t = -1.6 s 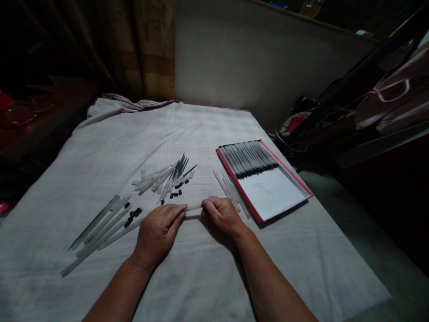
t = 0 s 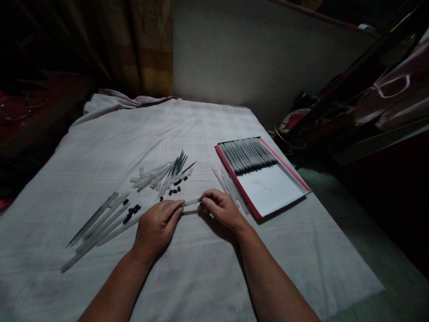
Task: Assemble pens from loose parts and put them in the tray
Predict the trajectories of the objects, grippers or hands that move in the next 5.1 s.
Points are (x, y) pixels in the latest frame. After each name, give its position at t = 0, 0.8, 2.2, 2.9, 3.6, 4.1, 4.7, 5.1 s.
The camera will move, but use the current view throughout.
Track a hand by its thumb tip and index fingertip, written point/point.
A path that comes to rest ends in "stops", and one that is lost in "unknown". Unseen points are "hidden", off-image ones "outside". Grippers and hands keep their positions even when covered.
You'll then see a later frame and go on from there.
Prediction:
translucent pen with black end: (190, 203) (189, 203) (203, 199) (205, 194) (197, 195) (191, 198) (182, 206) (182, 205)
clear pen cap: hidden hidden hidden (158, 188) (162, 197) (161, 200) (164, 204) (165, 204)
left hand: (181, 210)/(185, 203) (182, 211)/(185, 203) (166, 190)/(159, 190) (157, 191)/(158, 187) (161, 197)/(157, 198) (162, 198)/(155, 199) (169, 203)/(166, 200) (172, 204)/(167, 202)
right hand: (202, 200)/(201, 202) (201, 202)/(202, 202) (216, 185)/(216, 187) (219, 184)/(215, 186) (212, 192)/(208, 190) (208, 195)/(204, 193) (195, 209)/(189, 210) (195, 210)/(191, 217)

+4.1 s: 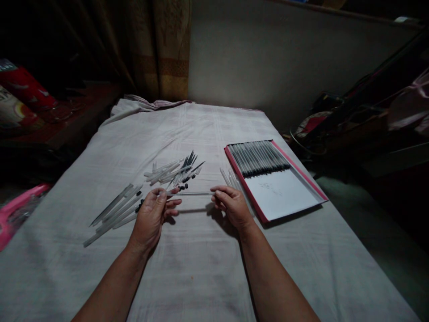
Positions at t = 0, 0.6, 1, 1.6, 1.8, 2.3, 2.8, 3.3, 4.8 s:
translucent pen with black end: (196, 193) (188, 200) (187, 199) (237, 163) (284, 149) (280, 150) (280, 149) (280, 154) hidden
clear pen cap: (169, 193) (171, 197) (172, 198) (227, 150) (275, 139) hidden hidden hidden hidden
black ink refill: hidden hidden hidden hidden hidden (196, 168) (196, 168) (193, 169) (213, 192)
left hand: (170, 191)/(165, 192) (176, 196)/(174, 194) (178, 198)/(175, 196) (173, 192)/(171, 185) (178, 196)/(176, 191) (179, 197)/(177, 194) (179, 197)/(177, 194) (173, 195)/(177, 197) (165, 177)/(167, 174)
right hand: (213, 192)/(210, 191) (200, 205)/(195, 205) (200, 206)/(196, 212) (250, 170)/(245, 170) (290, 156)/(286, 158) (285, 154)/(284, 155) (285, 153)/(282, 152) (205, 165)/(201, 165) (210, 186)/(213, 186)

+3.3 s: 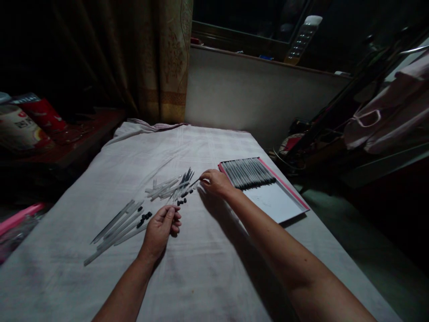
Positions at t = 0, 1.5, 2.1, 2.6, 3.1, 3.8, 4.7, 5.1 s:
black ink refill: (192, 184) (211, 204) (215, 200) (223, 199) (208, 206) hidden hidden hidden
translucent pen barrel: hidden hidden (177, 185) (176, 212) (182, 216) (172, 211) (184, 219) (184, 220)
small black end plug: hidden (196, 197) (196, 197) (196, 197) (196, 197) (197, 197) (197, 215) (197, 217)
left hand: (176, 208)/(178, 211) (166, 193)/(168, 189) (176, 191)/(176, 180) (181, 214)/(179, 210) (187, 218)/(185, 214) (175, 214)/(176, 208) (186, 222)/(187, 215) (187, 224)/(188, 217)
right hand: (202, 181)/(198, 181) (208, 199)/(211, 199) (209, 199)/(212, 199) (218, 197)/(221, 198) (208, 202)/(210, 203) (198, 201)/(196, 197) (198, 219)/(199, 219) (199, 220)/(198, 220)

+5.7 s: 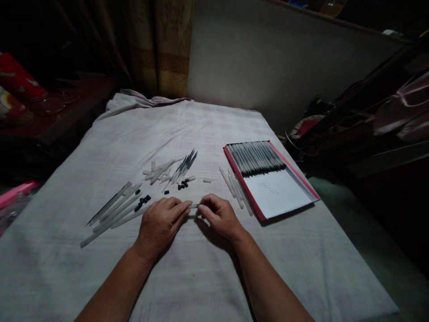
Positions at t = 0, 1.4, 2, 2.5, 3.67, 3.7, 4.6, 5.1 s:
translucent pen barrel: (186, 207) (187, 207) (188, 207) (188, 207) (191, 207) (192, 206) (195, 205) (203, 192)
left hand: (189, 212)/(190, 204) (188, 211)/(189, 204) (188, 211)/(189, 204) (189, 211)/(189, 205) (190, 211)/(191, 204) (189, 210)/(190, 203) (174, 202)/(173, 201) (150, 191)/(151, 189)
right hand: (199, 207)/(200, 211) (201, 208)/(198, 208) (199, 207)/(197, 210) (200, 206)/(198, 210) (198, 207)/(195, 209) (198, 207)/(195, 209) (203, 211)/(198, 213) (209, 200)/(203, 196)

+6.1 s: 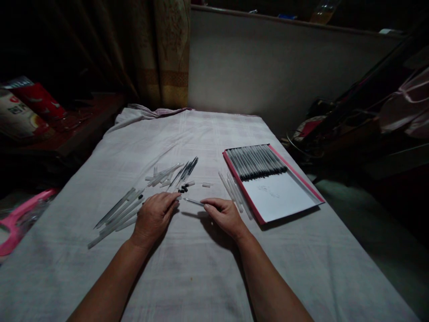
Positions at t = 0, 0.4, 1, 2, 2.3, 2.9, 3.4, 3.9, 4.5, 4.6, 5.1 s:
translucent pen barrel: (199, 203) (200, 203) (190, 207) (186, 208) (187, 207) (241, 158) (236, 158) hidden hidden hidden hidden
clear pen cap: (179, 196) (171, 197) (171, 201) (173, 202) (174, 200) hidden hidden hidden hidden hidden hidden
translucent pen barrel: hidden hidden (224, 184) (224, 184) (224, 184) (224, 184) (224, 184) (222, 186) (219, 187) (217, 187) (179, 205)
left hand: (177, 203)/(179, 196) (176, 198)/(173, 190) (173, 197)/(171, 198) (177, 202)/(176, 203) (175, 198)/(175, 196) (171, 197)/(174, 193) (172, 197)/(174, 193) (171, 197)/(174, 194) (172, 199)/(176, 195) (173, 200)/(176, 196) (181, 211)/(181, 204)
right hand: (205, 206)/(199, 204) (205, 205)/(199, 204) (198, 211)/(192, 211) (193, 214)/(188, 222) (192, 213)/(187, 219) (240, 160)/(239, 158) (235, 160)/(235, 160) (223, 183)/(223, 182) (225, 194)/(227, 197) (224, 193)/(226, 196) (186, 201)/(182, 200)

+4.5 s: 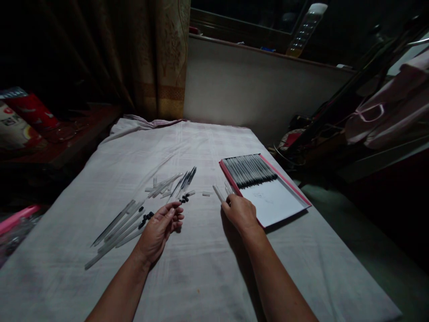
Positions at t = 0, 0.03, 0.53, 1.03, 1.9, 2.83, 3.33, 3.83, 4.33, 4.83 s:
translucent pen barrel: (220, 196) (218, 196) (185, 215) (152, 195) (176, 207) (177, 210) stops
black ink refill: hidden hidden hidden hidden (207, 201) (210, 191) (204, 193) hidden hidden hidden
left hand: (178, 210)/(179, 206) (178, 210)/(179, 206) (186, 221)/(186, 214) (158, 207)/(156, 200) (176, 213)/(178, 205) (177, 214)/(180, 206) (179, 216)/(183, 208) stops
right hand: (226, 202)/(227, 205) (224, 201)/(226, 205) (191, 211)/(187, 210) (169, 200)/(169, 200) (204, 188)/(203, 182) (218, 182)/(212, 187) (212, 183)/(203, 189) (209, 194)/(204, 189) (207, 194)/(204, 193) (201, 199)/(202, 197)

